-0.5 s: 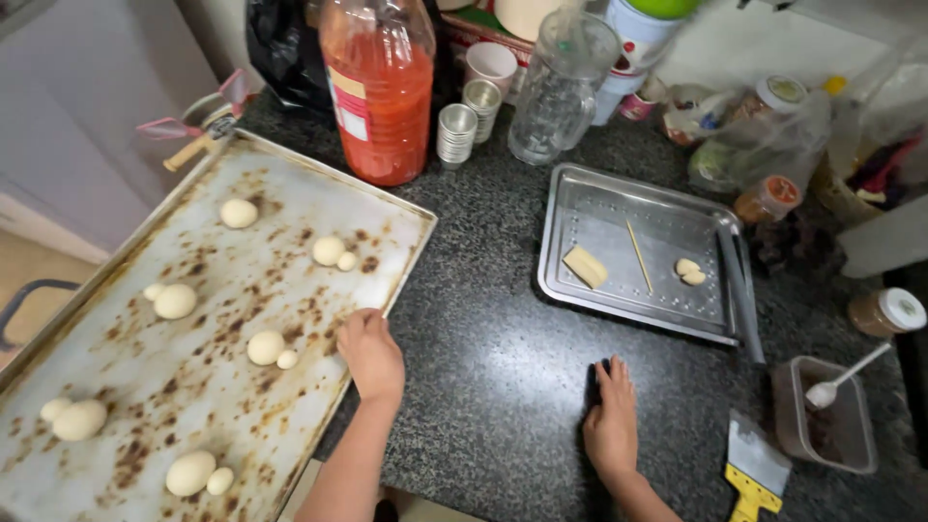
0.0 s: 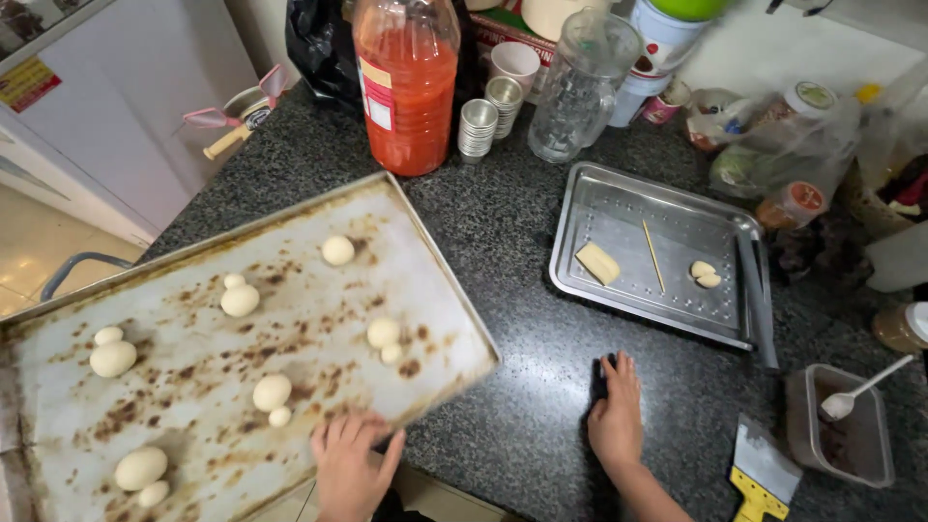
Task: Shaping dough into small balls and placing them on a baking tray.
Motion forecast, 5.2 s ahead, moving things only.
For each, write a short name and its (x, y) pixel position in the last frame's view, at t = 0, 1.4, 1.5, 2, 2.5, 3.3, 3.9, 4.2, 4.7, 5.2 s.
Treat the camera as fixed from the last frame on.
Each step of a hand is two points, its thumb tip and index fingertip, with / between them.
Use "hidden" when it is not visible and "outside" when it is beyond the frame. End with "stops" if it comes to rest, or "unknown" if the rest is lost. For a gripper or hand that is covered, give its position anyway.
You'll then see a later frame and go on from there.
large stained baking tray: (241, 355) (337, 294) stops
small dough ball: hidden hidden hidden hidden hidden hidden (615, 447) (609, 448) (536, 338) (478, 251)
left hand: (399, 436)/(383, 431) (397, 417)/(390, 406) (400, 389)/(391, 387) (401, 347)/(401, 309) (394, 350)/(404, 303) (395, 356)/(401, 300) (591, 454)/(600, 429) (595, 463)/(611, 440) (546, 337)/(552, 313) (477, 241)/(478, 242)
right hand: (609, 405)/(607, 359) (620, 437)/(605, 395) (627, 464)/(607, 420) (637, 454)/(608, 417) (643, 427)/(625, 386) (596, 446)/(584, 406) (660, 440)/(701, 406) (675, 440)/(695, 418) (675, 433)/(680, 417) (675, 430)/(681, 414)

